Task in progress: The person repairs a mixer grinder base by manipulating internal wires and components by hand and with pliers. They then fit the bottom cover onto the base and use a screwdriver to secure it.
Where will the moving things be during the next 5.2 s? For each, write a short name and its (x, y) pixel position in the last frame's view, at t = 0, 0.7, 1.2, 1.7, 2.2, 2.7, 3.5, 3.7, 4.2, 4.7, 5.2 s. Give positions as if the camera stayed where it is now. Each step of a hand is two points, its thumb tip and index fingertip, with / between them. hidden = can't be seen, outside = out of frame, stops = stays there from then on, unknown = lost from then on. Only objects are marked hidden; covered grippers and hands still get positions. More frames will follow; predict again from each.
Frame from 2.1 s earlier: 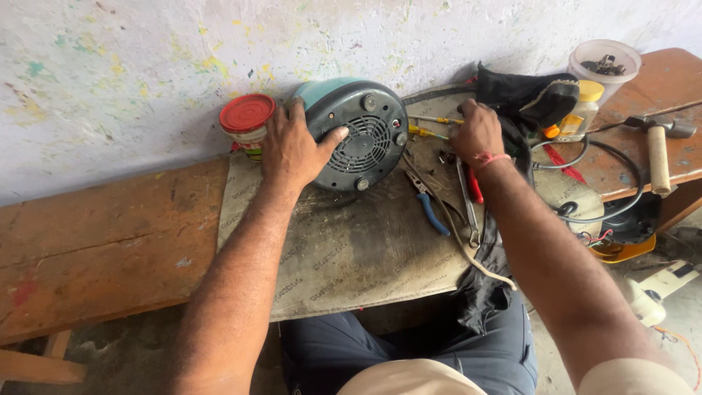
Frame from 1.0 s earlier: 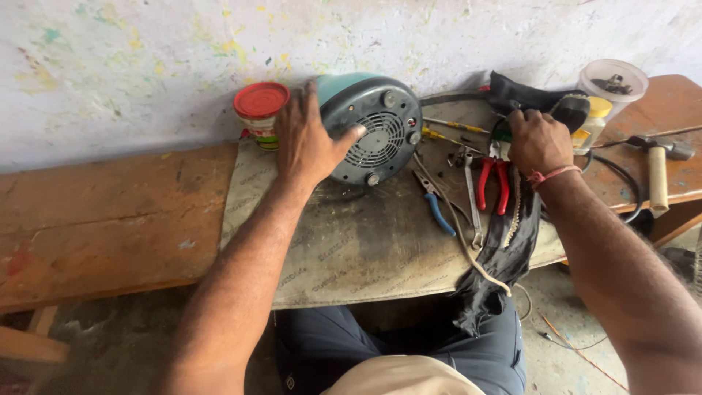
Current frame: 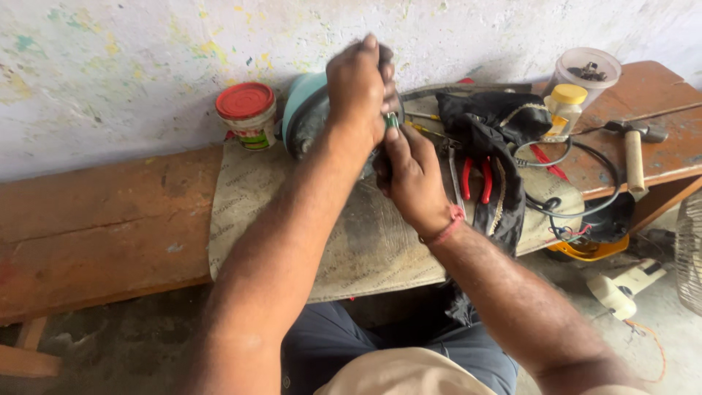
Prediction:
green-handled screwdriver: (392, 120) (337, 165) (362, 185) (359, 155) (360, 157) (369, 172) (366, 182) (364, 179) (333, 169) (358, 180) (349, 186)
red-handled cutting pliers: (476, 176) (470, 168) (466, 164) (467, 140) (406, 185) (401, 187) (391, 198) (392, 195) (468, 134) (460, 159) (460, 159)
left hand: (371, 35)/(385, 57) (352, 150)/(360, 159) (369, 200)/(374, 177) (369, 171)/(361, 157) (360, 168)/(355, 160) (361, 180)/(369, 176) (361, 186)/(364, 183) (358, 183)/(368, 183) (335, 182)/(337, 162) (362, 195)/(360, 178) (358, 196)/(356, 174)
right hand: (391, 130)/(380, 152) (448, 182)/(469, 169) (458, 189)/(477, 182) (500, 175)/(470, 144) (411, 225)/(401, 195) (416, 228)/(394, 199) (398, 238)/(390, 210) (399, 232)/(397, 216) (464, 166)/(483, 143) (382, 185)/(365, 165) (438, 124)/(438, 121)

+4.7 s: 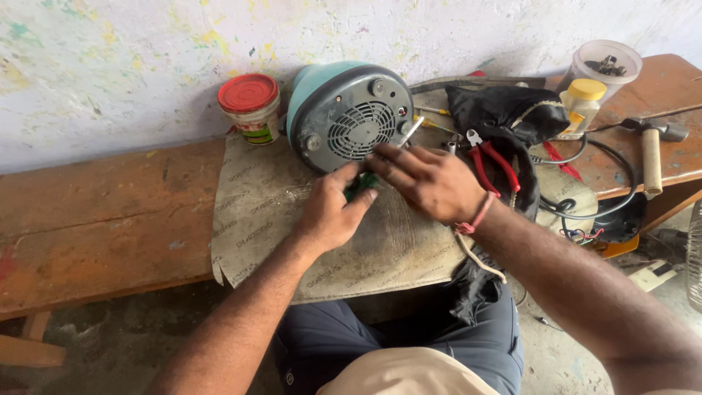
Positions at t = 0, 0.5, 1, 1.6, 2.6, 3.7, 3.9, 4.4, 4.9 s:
teal and grey mixer grinder base: (350, 118) (350, 118) (350, 118) (350, 118) (366, 113) stops
green-handled screwdriver: (371, 176) (362, 182) (368, 182) (378, 180) (398, 141) (390, 125) (390, 124) (386, 118) (381, 125)
left hand: (374, 192)/(373, 173) (371, 193)/(369, 169) (375, 196)/(373, 172) (384, 197)/(377, 175) (358, 107)/(337, 66) (355, 107)/(333, 71) stops
right hand: (397, 182)/(379, 160) (460, 120)/(461, 116) (441, 136)/(438, 132) (401, 172)/(400, 169) (410, 174)/(409, 143) (400, 133)/(396, 125) (400, 139)/(400, 111) (397, 139)/(396, 115) (393, 144)/(395, 121)

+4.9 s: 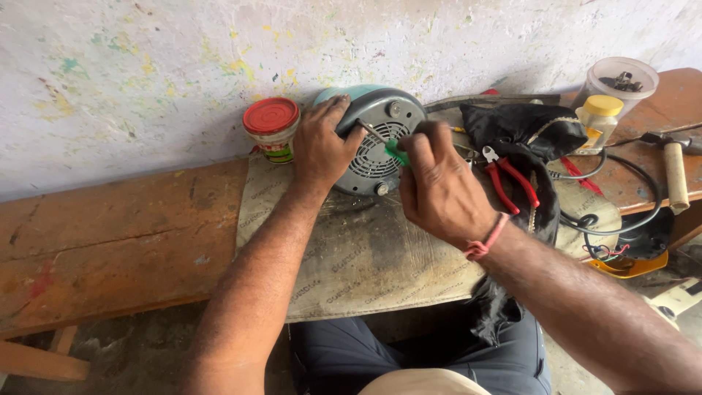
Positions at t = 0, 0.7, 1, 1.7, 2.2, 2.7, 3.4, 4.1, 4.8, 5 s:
teal and grey mixer grinder base: (374, 138) (375, 138) (374, 137) (374, 142) (378, 140) (381, 135) (374, 138) (377, 136) (367, 151) (370, 148)
green-handled screwdriver: (393, 147) (386, 142) (385, 144) (386, 150) (390, 145) (436, 168) (406, 161) (455, 130) (369, 82) (384, 74)
left hand: (363, 128)/(345, 96) (366, 126)/(346, 98) (366, 125)/(346, 96) (367, 131)/(348, 99) (369, 128)/(348, 96) (374, 127)/(345, 90) (363, 135)/(339, 95) (365, 140)/(331, 96) (365, 166)/(335, 128) (367, 165)/(336, 130)
right hand: (405, 165)/(405, 143) (403, 165)/(403, 140) (396, 167)/(396, 136) (399, 159)/(401, 144) (393, 167)/(399, 152) (446, 196)/(451, 181) (417, 204)/(408, 175) (473, 149)/(483, 136) (381, 104)/(385, 94) (393, 98)/(389, 90)

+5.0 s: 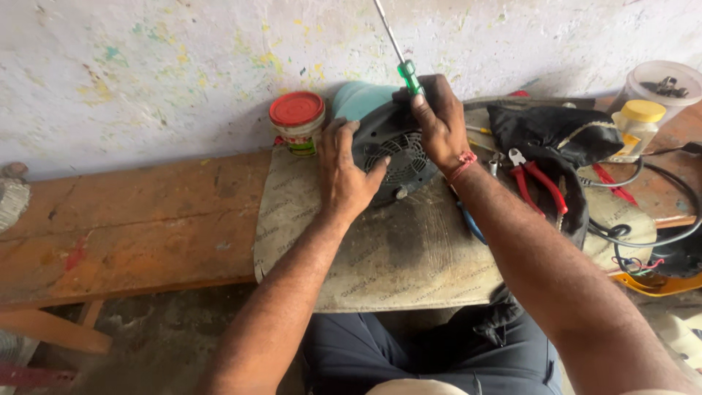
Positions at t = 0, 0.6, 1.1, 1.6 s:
green-handled screwdriver: (407, 70) (540, 153) (482, 143) (469, 163)
left hand: (384, 160)/(356, 123) (366, 174)/(304, 143) (365, 178)/(351, 158) (372, 143)/(356, 111)
right hand: (414, 94)/(411, 86) (518, 158)/(521, 157) (458, 151)/(456, 141) (445, 171)/(443, 164)

